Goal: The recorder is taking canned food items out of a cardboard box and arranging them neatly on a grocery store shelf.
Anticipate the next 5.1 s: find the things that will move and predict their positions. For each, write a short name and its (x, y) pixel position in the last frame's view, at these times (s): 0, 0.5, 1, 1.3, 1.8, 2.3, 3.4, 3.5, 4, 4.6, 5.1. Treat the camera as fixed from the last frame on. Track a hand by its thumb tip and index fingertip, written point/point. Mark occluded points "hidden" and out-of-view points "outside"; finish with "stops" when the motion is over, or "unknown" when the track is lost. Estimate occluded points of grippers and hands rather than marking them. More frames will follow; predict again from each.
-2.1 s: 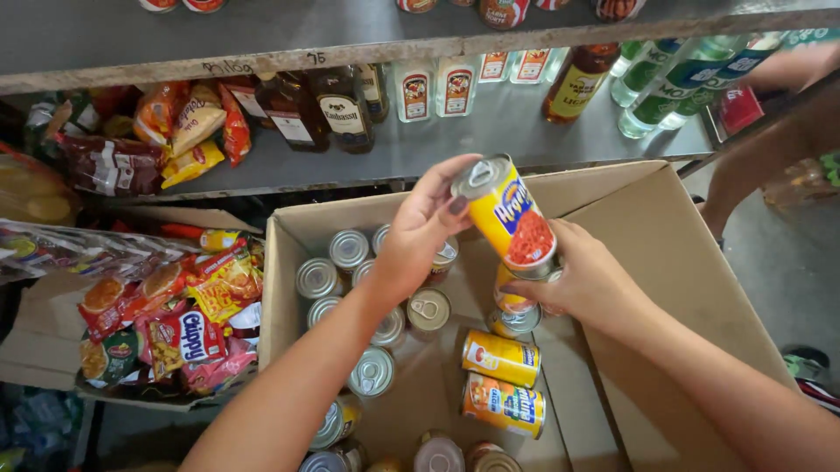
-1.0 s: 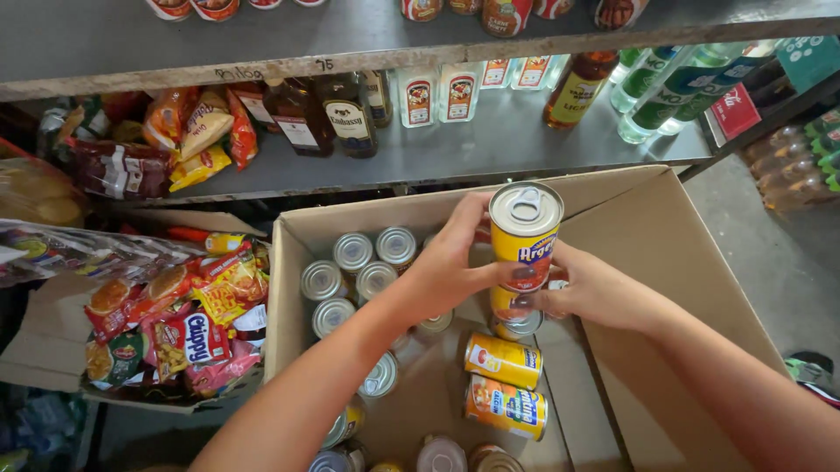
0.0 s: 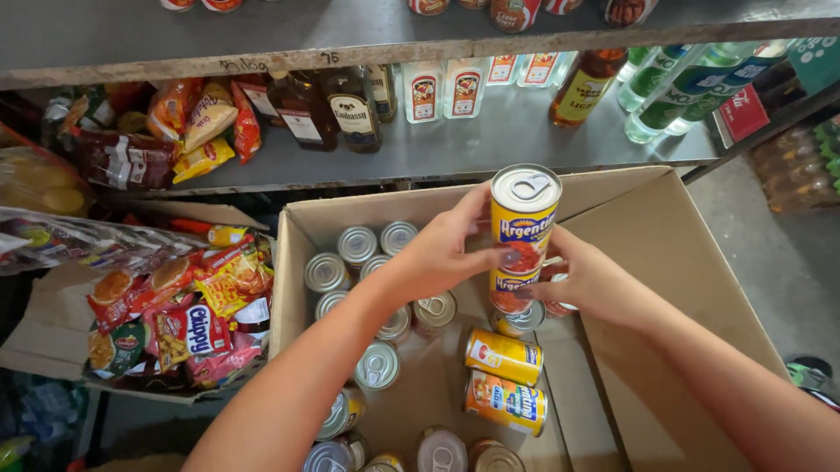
yellow Argentina corned beef can: (524, 220) (514, 215) (513, 212) (513, 214) (512, 215) (505, 218) (480, 197) (477, 187) outside outside outside
yellow Argentina corned beef can: (513, 290) (514, 289) (514, 287) (516, 290) (513, 288) (506, 292) (484, 269) (485, 264) (391, 28) outside outside
left hand: (511, 259)/(514, 187) (512, 272)/(502, 198) (515, 271)/(499, 201) (514, 271)/(498, 201) (512, 276)/(503, 203) (512, 275)/(498, 204) (489, 253)/(468, 185) (487, 244)/(463, 178) outside outside outside
right hand: (522, 289)/(517, 244) (527, 288)/(516, 237) (530, 285)/(512, 236) (530, 285)/(512, 237) (528, 287)/(511, 242) (521, 286)/(505, 241) (487, 274)/(486, 231) (489, 265)/(485, 221) (398, 30)/outside outside outside

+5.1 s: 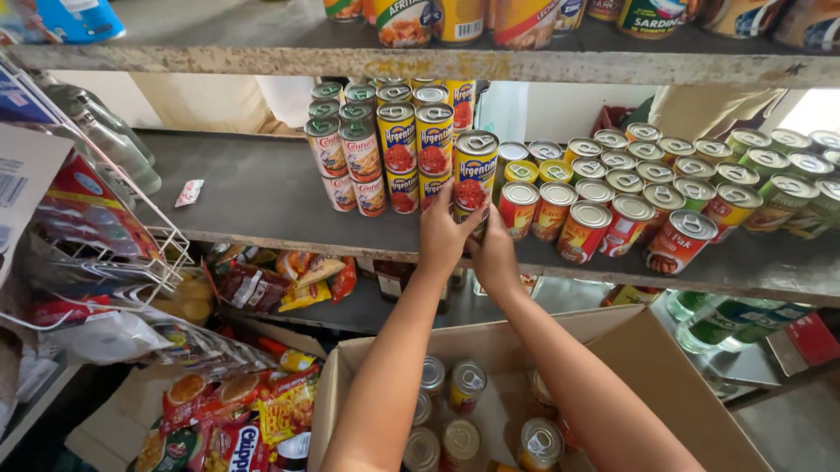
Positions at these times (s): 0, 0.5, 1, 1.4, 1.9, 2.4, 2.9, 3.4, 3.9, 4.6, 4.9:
yellow Argentina corned beef can: (475, 170) (477, 158) (475, 158) (474, 157) (475, 159) (474, 154) (477, 154) (480, 151) (478, 149) (477, 128) (472, 122)
yellow Argentina corned beef can: (471, 220) (472, 209) (472, 208) (470, 209) (472, 209) (472, 204) (472, 204) (474, 202) (472, 200) (471, 174) (467, 167)
left hand: (485, 205)/(458, 178) (467, 220)/(449, 189) (461, 215)/(451, 181) (462, 214)/(448, 182) (464, 216)/(450, 182) (470, 217)/(453, 183) (466, 212)/(454, 177) (469, 212)/(454, 174) (469, 213)/(453, 175) (462, 218)/(453, 196) (453, 223)/(449, 203)
right hand: (468, 232)/(478, 201) (477, 204)/(480, 185) (466, 217)/(494, 189) (464, 219)/(501, 190) (464, 219)/(496, 180) (472, 204)/(484, 187) (466, 209)/(498, 179) (466, 207)/(500, 176) (470, 202)/(497, 173) (467, 181)/(494, 149) (465, 175)/(488, 140)

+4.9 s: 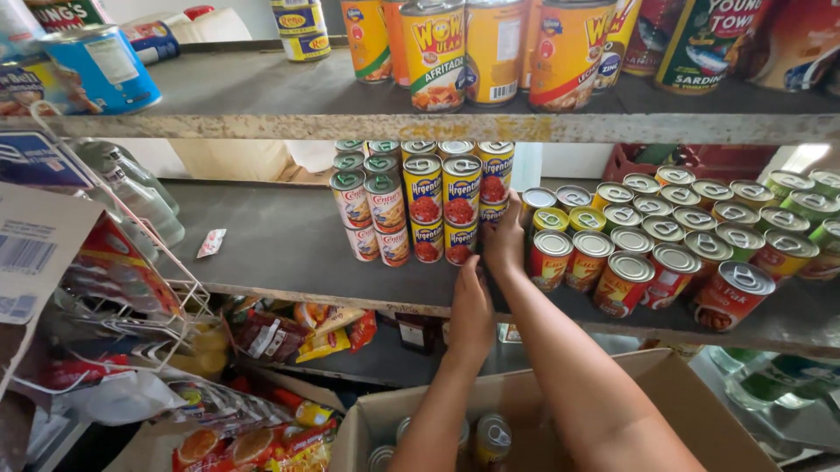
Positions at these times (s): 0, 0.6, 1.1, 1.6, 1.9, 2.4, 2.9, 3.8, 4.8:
yellow Argentina corned beef can: (491, 216) (487, 216) (486, 216) (489, 213) (490, 211) (490, 211) (489, 212) (487, 210) (489, 277)
large open cardboard box: (528, 430) (528, 430) (528, 430) (528, 430) (528, 430) (528, 430) (528, 430) (528, 430) outside
left hand: (480, 277)/(474, 255) (482, 290)/(476, 264) (483, 291)/(476, 264) (485, 290)/(479, 263) (486, 289)/(480, 264) (485, 290)/(480, 265) (484, 289)/(481, 267) (485, 285)/(479, 266) (499, 430)/(480, 437)
right hand: (489, 224)/(512, 190) (486, 201)/(504, 190) (484, 201)/(505, 190) (484, 202)/(503, 192) (483, 201)/(503, 189) (483, 199)/(506, 184) (481, 197)/(504, 185) (479, 196)/(499, 183) outside/(646, 427)

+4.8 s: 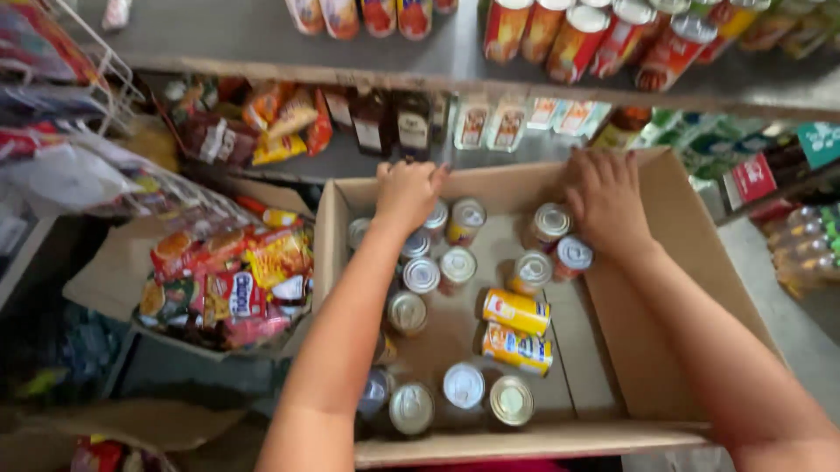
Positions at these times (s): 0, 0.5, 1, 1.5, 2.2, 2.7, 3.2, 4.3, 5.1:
yellow Argentina corned beef can: (529, 274) (529, 274) (529, 274) (560, 244) (557, 206) (540, 196) (531, 189) (538, 193) (554, 170)
yellow Argentina corned beef can: (516, 312) (516, 312) (516, 312) (516, 312) (516, 312) (516, 312) (532, 307) (618, 230) (579, 282)
large open cardboard box: (512, 302) (527, 332) (529, 314) stops
red pull-tab can: (570, 258) (570, 258) (570, 258) (570, 258) (570, 258) (584, 237) (594, 221) stops
left hand: (449, 169)/(433, 183) (487, 202)/(462, 210) (531, 232)/(534, 207) (546, 247)/(549, 231) (556, 225)/(572, 221) (526, 186)/(541, 201) (517, 172)/(529, 187) (515, 170)/(544, 193) (498, 160)/(555, 166)
right hand: (567, 196)/(577, 154) (599, 223)/(607, 201) (563, 278)/(562, 251) (568, 272)/(591, 263) (604, 261)/(616, 241) (595, 283)/(594, 253) (547, 336)/(551, 306) (618, 248)/(619, 219) (579, 286)/(552, 257)

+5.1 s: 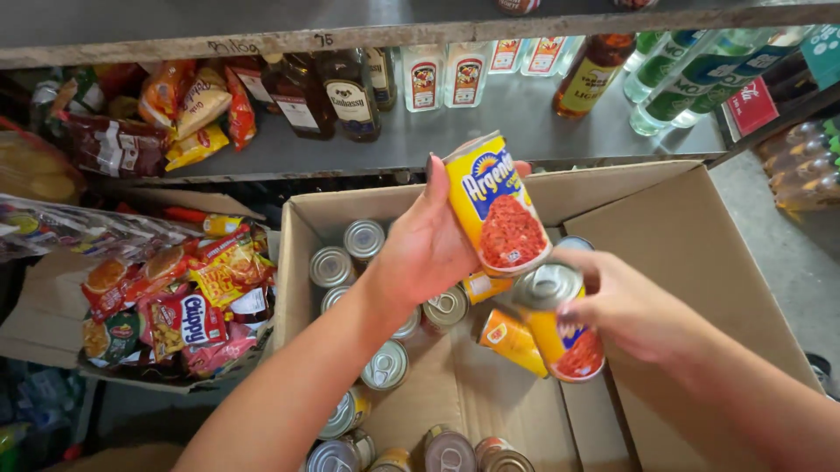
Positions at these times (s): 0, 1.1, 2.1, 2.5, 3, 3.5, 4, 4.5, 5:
yellow Argentina corned beef can: (496, 206) (530, 235) (598, 223) (708, 234) (678, 196) (677, 210) (687, 227) stops
yellow Argentina corned beef can: (560, 323) (551, 348) (600, 351) (672, 380) (709, 433) (712, 423) (700, 423) (669, 397) (670, 395)
left hand: (430, 158)/(511, 155) (496, 209)/(535, 175) (549, 280)/(551, 163) (582, 336)/(596, 261) (575, 338)/(599, 291) (570, 336)/(594, 280) stops
right hand: (561, 310)/(522, 267) (527, 315)/(520, 281) (560, 303)/(559, 262) (612, 320)/(625, 225) (683, 292)/(616, 228) (666, 292)/(612, 235) (663, 318)/(604, 220) (650, 316)/(605, 237) (649, 316)/(608, 239)

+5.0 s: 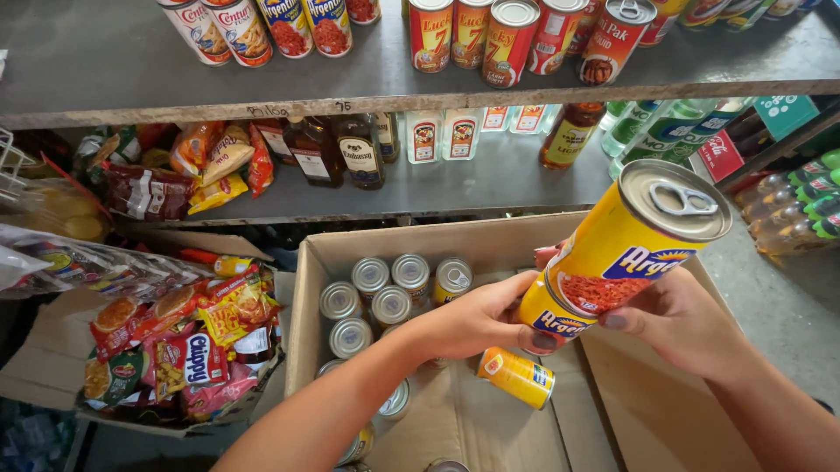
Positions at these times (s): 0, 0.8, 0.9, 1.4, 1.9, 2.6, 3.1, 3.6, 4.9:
yellow Argentina corned beef can: (633, 243) (636, 240) (637, 241) (640, 245) (635, 253) (617, 240) (624, 206) outside outside
yellow Argentina corned beef can: (554, 312) (552, 311) (553, 310) (553, 312) (551, 315) (544, 310) (553, 283) (424, 71) (355, 33)
left hand: (549, 346)/(566, 297) (547, 340)/(565, 294) (546, 340)/(566, 294) (549, 342)/(569, 292) (547, 344)/(567, 293) (548, 340)/(565, 290) (543, 312)/(550, 252) (415, 32)/outside (349, 35)/outside
right hand: (610, 321)/(576, 260) (599, 325)/(572, 254) (599, 326)/(571, 256) (592, 326)/(573, 266) (588, 331)/(566, 265) (582, 322)/(574, 269) (592, 279)/(586, 239) (436, 56)/(433, 20) (380, 2)/outside

